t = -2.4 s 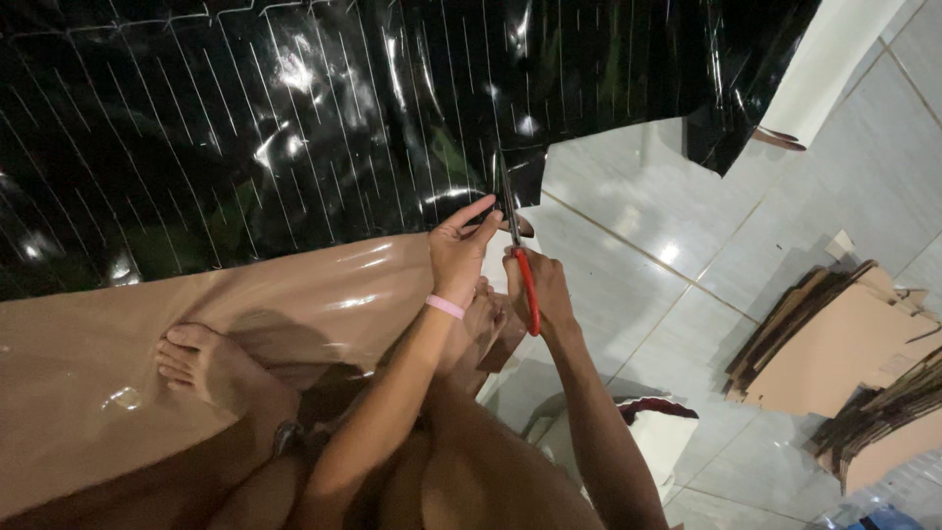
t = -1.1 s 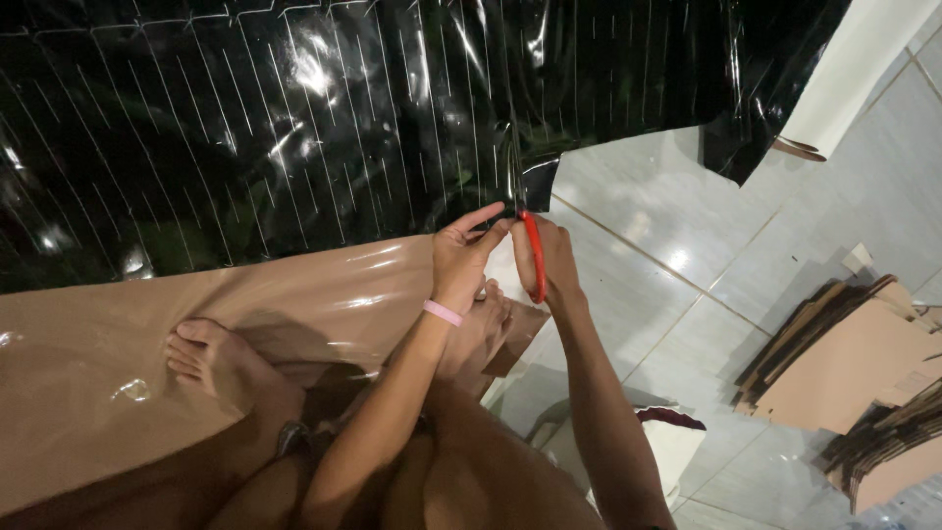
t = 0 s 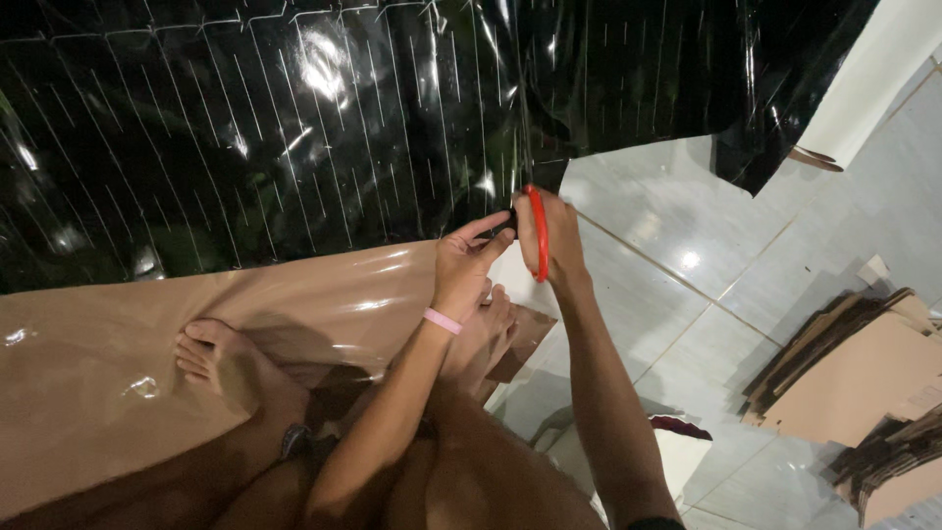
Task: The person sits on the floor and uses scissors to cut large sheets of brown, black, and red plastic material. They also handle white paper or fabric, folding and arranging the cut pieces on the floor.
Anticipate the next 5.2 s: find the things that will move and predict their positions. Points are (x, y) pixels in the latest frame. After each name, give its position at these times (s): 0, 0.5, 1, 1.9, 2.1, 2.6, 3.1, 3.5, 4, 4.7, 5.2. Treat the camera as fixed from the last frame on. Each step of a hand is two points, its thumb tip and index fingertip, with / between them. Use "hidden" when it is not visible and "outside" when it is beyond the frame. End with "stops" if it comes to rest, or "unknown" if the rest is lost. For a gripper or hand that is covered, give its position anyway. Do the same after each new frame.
red-handled scissors: (531, 188) (531, 174) (531, 155) (533, 112) (533, 109) (535, 91) (535, 65) (534, 48) (531, 31) outside outside
large glossy black sheet: (324, 130) (322, 127) (319, 126) (313, 126) (316, 125) (313, 124) (312, 125) (306, 119) (279, 92) (262, 81) (248, 79)
right hand: (521, 201)/(520, 210) (519, 186)/(519, 194) (519, 164)/(519, 172) (517, 119)/(512, 124) (518, 116)/(510, 123) (518, 91)/(514, 109) (521, 66)/(519, 109) (521, 52)/(520, 96) (512, 28)/(521, 78) outside/(509, 42) outside/(507, 29)

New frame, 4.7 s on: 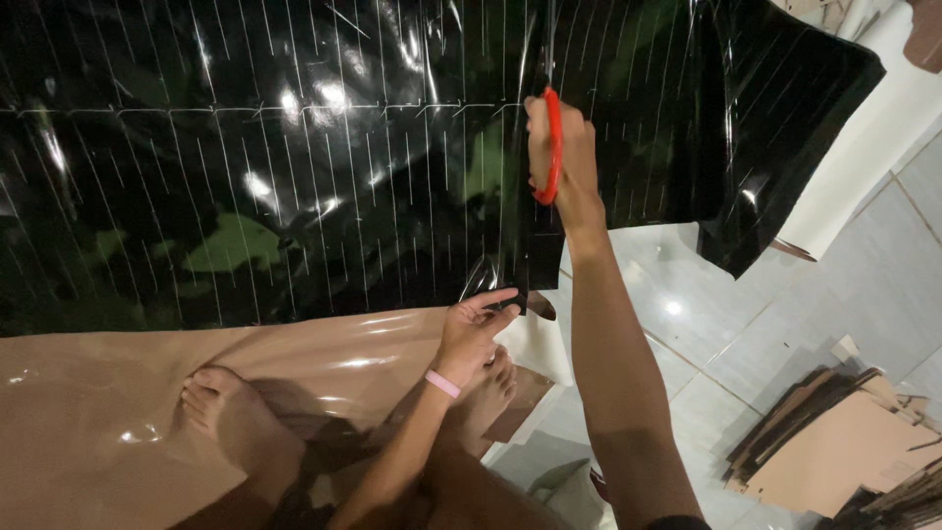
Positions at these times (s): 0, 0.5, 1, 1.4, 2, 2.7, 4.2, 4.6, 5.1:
red-handled scissors: (549, 94) (546, 85) (586, 89) (674, 256) (668, 314) stops
large glossy black sheet: (302, 155) (289, 152) (250, 127) (139, 116) (230, 125) (127, 135) (310, 111) (235, 114) outside
left hand: (515, 313)/(516, 294) (513, 315)/(515, 297) (489, 303)/(488, 283) (307, 216)/(294, 195) (530, 336)/(520, 297) (372, 310)/(381, 324) (540, 305)/(533, 293) (444, 299)/(432, 288) (244, 320)/(226, 322)
right hand: (539, 104)/(531, 144) (536, 92)/(530, 133) (574, 90)/(562, 126) (657, 259)/(666, 262) (645, 328)/(674, 337) (570, 231)/(590, 212) (778, 239)/(796, 243) (680, 226)/(703, 217) (352, 214)/(374, 167)

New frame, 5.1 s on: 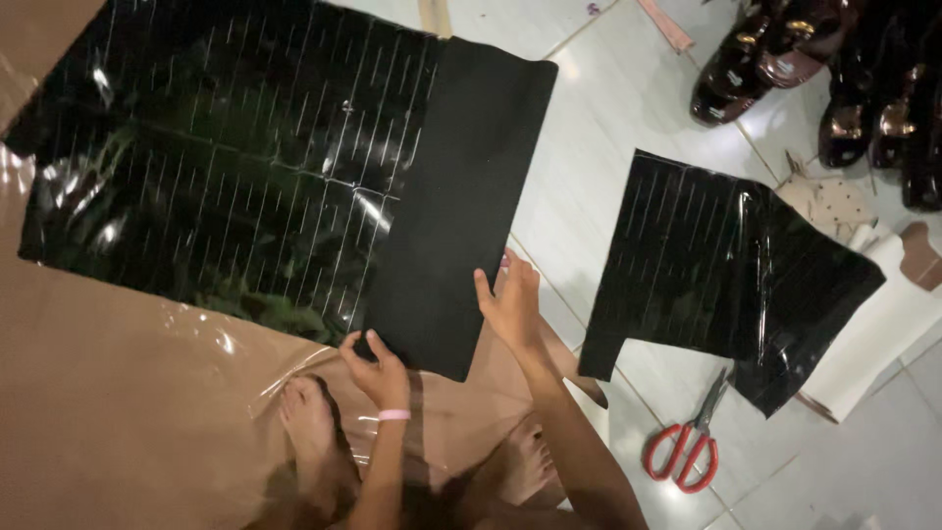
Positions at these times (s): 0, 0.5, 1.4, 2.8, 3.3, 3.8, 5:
large glossy black sheet: (287, 177) (363, 202) (371, 214) (468, 214) (415, 225) (745, 393) (795, 512)
small black sheet offcut: (721, 272) (721, 272) (721, 272) (721, 272) (721, 272) (721, 272) (668, 220)
left hand: (378, 331)/(361, 331) (497, 294)/(487, 269) (445, 250)/(423, 222) (455, 268)/(431, 235) (397, 247)/(382, 230) (588, 309)/(582, 278) (601, 283)/(585, 244)
right hand: (481, 275)/(507, 248) (575, 260)/(606, 199) (523, 251)/(531, 209) (501, 260)/(516, 235) (461, 247)/(500, 214) (751, 444)/(755, 448) (807, 379)/(839, 394)

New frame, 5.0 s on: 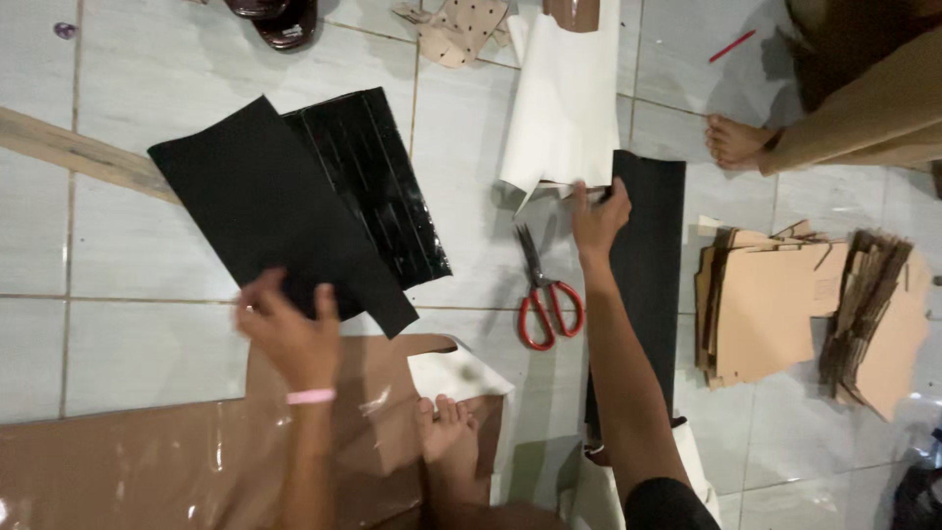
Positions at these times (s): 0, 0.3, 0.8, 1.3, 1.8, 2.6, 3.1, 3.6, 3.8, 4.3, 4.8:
small black sheet offcut: (302, 206) (296, 220) (378, 208) (283, 260) (255, 269) (269, 253) (270, 242) (268, 247) (268, 246) (264, 256) (396, 229)
notched white-backed brown piece: (564, 100) (560, 95) (564, 94) (405, 196) (398, 197) (497, 240) (509, 249) (434, 236) (423, 233) (553, 152) (441, 157)
left hand: (333, 290)/(281, 276) (276, 282)/(232, 264) (382, 260)/(319, 232) (271, 303)/(251, 293) (262, 311)/(223, 307) (352, 292)/(376, 276) (412, 291)/(385, 252) (291, 295)/(231, 296) (289, 293)/(247, 281) (271, 295)/(239, 273) (419, 309)/(389, 269)
right hand: (574, 189)/(603, 180) (574, 152)/(590, 143) (572, 155)/(614, 142) (411, 298)/(385, 264) (366, 252)/(395, 194) (532, 266)/(528, 243) (549, 269)/(570, 240) (454, 275)/(484, 246) (444, 269)/(459, 249) (546, 220)/(553, 197) (438, 245)/(437, 230)

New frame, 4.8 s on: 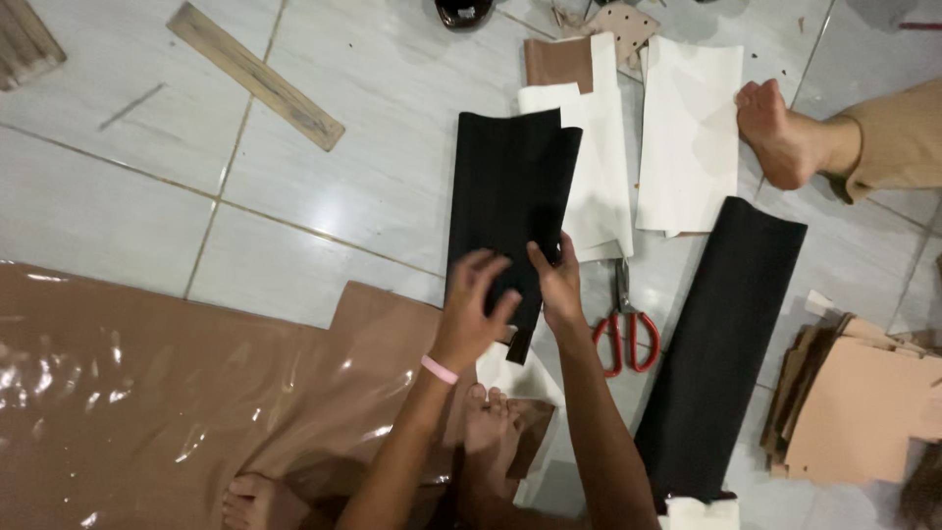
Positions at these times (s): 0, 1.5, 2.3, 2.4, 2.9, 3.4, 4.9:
red-handled scissors: (624, 312) (624, 312) (624, 312) (624, 312) (624, 312) (624, 312) (558, 264)
small black sheet offcut: (509, 213) (447, 218) (445, 221) (448, 221) (446, 129) (446, 110) (570, 28)
notched white-backed brown piece: (592, 147) (592, 147) (592, 147) (592, 147) (592, 147) (670, 143) hidden
folded white piece: (689, 135) (689, 135) (821, 138) (713, 165) (454, 235) (461, 218) (641, 77)
left hand: (516, 294)/(500, 249) (444, 267)/(423, 252) (435, 260)/(395, 242) (432, 255)/(403, 238) (434, 254)/(395, 236) (455, 240)/(430, 210) (260, 418)/(228, 416)
right hand: (542, 239)/(542, 225) (626, 179)/(670, 166) (756, 212)/(764, 195) (644, 254)/(661, 234) (529, 258)/(554, 236) (691, 178)/(707, 169) (544, 330)/(546, 305)

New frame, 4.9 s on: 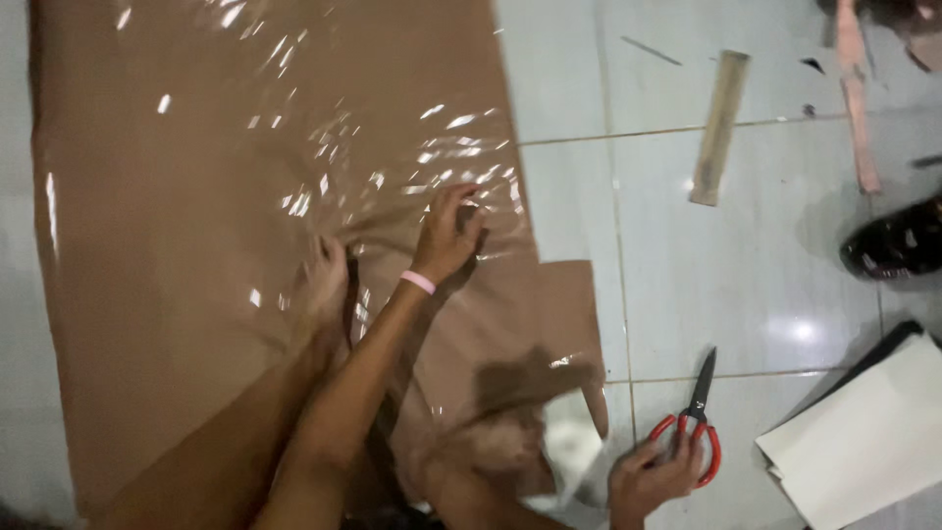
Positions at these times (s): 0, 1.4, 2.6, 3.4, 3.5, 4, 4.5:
red-handled scissors: (692, 420) (705, 399) stops
large glossy brown sheet with white backing: (280, 221) (330, 303) (359, 99) outside outside outside outside
left hand: (484, 208)/(476, 181) (379, 454)/(377, 446) (474, 327)/(464, 228) (291, 154)/(321, 133) (225, 23)/(250, 2) (285, 134)/(285, 88) (266, 204)/(297, 182)
right hand: (652, 436)/(682, 427) (682, 358)/(683, 360) (499, 454)/(519, 453) (505, 28)/outside outside (380, 92)/(428, 101) (397, 66)/(466, 20)

